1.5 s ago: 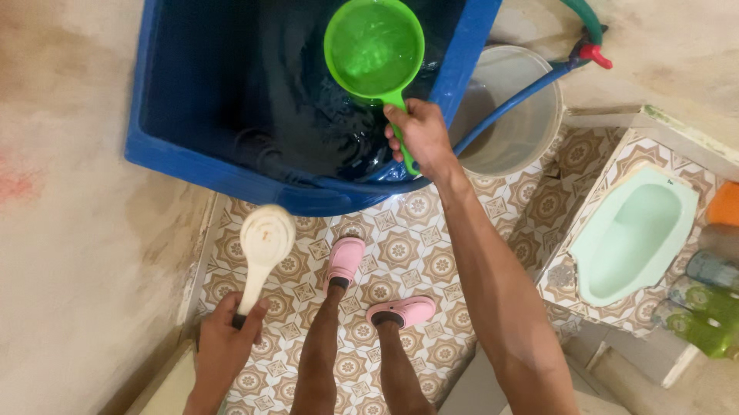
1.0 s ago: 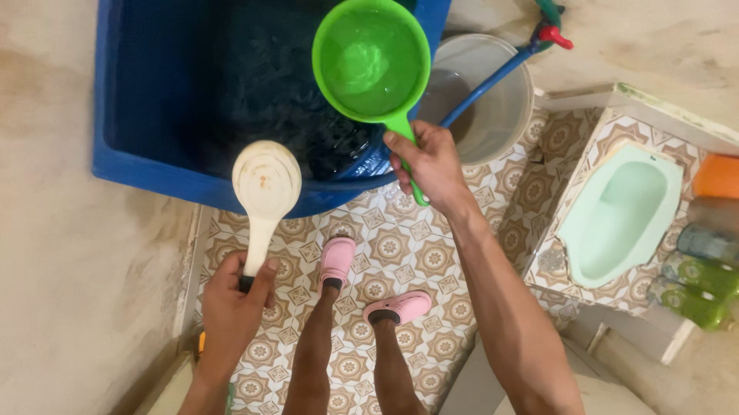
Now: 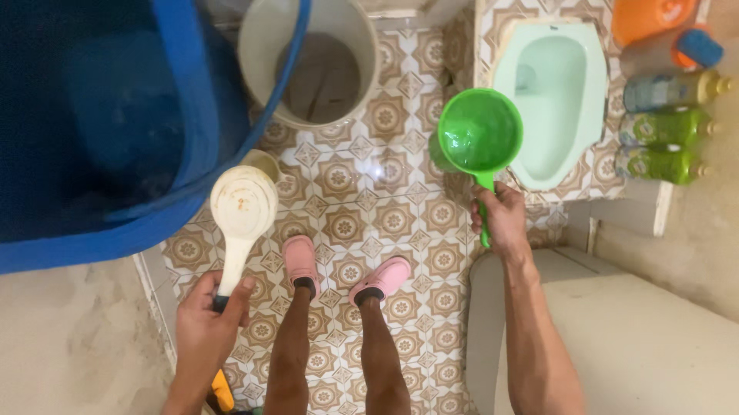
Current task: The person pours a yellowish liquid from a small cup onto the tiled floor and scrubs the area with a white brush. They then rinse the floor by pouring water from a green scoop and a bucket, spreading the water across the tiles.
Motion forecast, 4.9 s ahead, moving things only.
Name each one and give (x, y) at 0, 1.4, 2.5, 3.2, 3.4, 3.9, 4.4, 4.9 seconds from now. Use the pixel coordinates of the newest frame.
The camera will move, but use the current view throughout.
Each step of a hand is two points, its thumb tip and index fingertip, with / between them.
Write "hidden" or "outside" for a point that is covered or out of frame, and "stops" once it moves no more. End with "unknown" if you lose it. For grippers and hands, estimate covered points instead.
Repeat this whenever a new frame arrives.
green plastic water scoop: (478, 137) (591, 249) (422, 131) (359, 142) (359, 162) (384, 199) (402, 218) (379, 224)
white scrub brush: (241, 221) (369, 234) (284, 220) (261, 219) (268, 220) (281, 226) (291, 229) (289, 227)
left hand: (251, 281)/(244, 285) (366, 294)/(353, 295) (282, 274)/(273, 278) (258, 261)/(251, 262) (263, 262)/(255, 262) (272, 268)/(264, 266) (280, 271)/(271, 270) (280, 270)/(271, 268)
right hand: (477, 190)/(475, 192) (581, 268)/(575, 271) (410, 160)/(407, 169) (355, 161)/(346, 164) (357, 180)/(347, 183) (384, 217)/(374, 220) (390, 236)/(384, 242) (376, 240)/(372, 240)

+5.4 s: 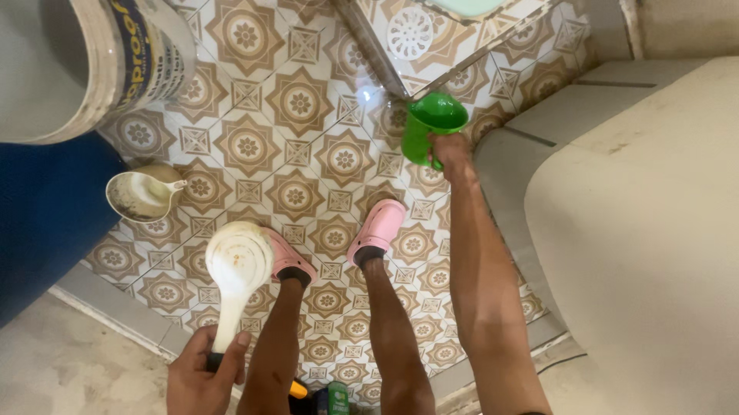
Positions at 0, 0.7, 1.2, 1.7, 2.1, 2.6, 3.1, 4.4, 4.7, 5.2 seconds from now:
green plastic water scoop: (433, 128) (425, 148) (396, 143) (463, 125) (482, 129) (454, 122) (106, 21) outside outside outside
white scrub brush: (237, 274) (262, 252) (300, 214) (319, 208) (306, 216) (252, 254) (146, 316) (104, 336) (113, 331) (143, 325)
left hand: (244, 338)/(241, 338) (269, 318)/(262, 316) (304, 272)/(294, 277) (322, 266)/(307, 269) (309, 278)/(297, 282) (256, 316)/(250, 319) (158, 371)/(161, 371) (111, 388)/(118, 387) (119, 385)/(125, 389) (140, 383)/(145, 381)
right hand: (428, 137)/(428, 141) (441, 166)/(438, 170) (427, 165)/(413, 174) (493, 168)/(460, 170) (511, 176)/(478, 178) (482, 178)/(461, 179) (184, 145)/(183, 135) outside outside outside

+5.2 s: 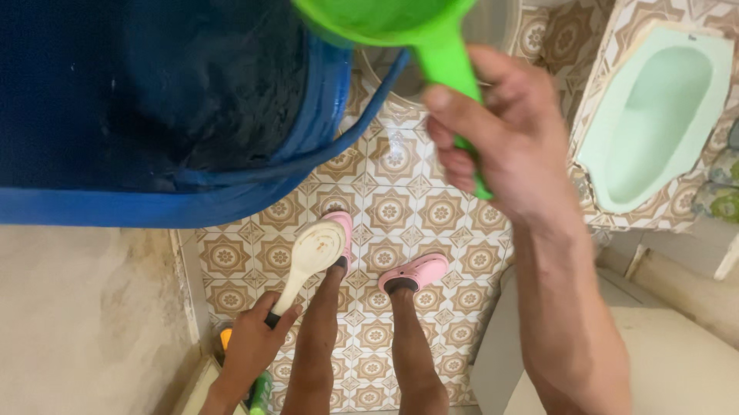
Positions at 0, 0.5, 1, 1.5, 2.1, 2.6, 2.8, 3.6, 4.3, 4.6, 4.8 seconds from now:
green plastic water scoop: (395, 18) (591, 107) (558, 169) (530, 173) (479, 123) (423, 84) (411, 71) (418, 94) (378, 115) (362, 95) (357, 80)
white scrub brush: (313, 257) (319, 258) (333, 249) (344, 223) (354, 188) (354, 196) (351, 198) (347, 217) (343, 226) stops
left hand: (296, 308)/(285, 305) (302, 307)/(291, 299) (317, 298)/(307, 292) (330, 265)/(320, 262) (357, 228)/(348, 230) (365, 234)/(357, 238) (364, 235)/(360, 239) (361, 254)/(355, 261) (358, 264)/(355, 269) stops
right hand: (427, 95)/(423, 88) (576, 197)/(569, 187) (543, 238)/(543, 243) (502, 227)/(507, 235) (475, 169)/(482, 179) (433, 114)/(441, 125) (421, 101)/(428, 111) (429, 122)/(437, 129) (391, 134)/(395, 136) (375, 115)/(377, 113) (368, 102)/(370, 101)

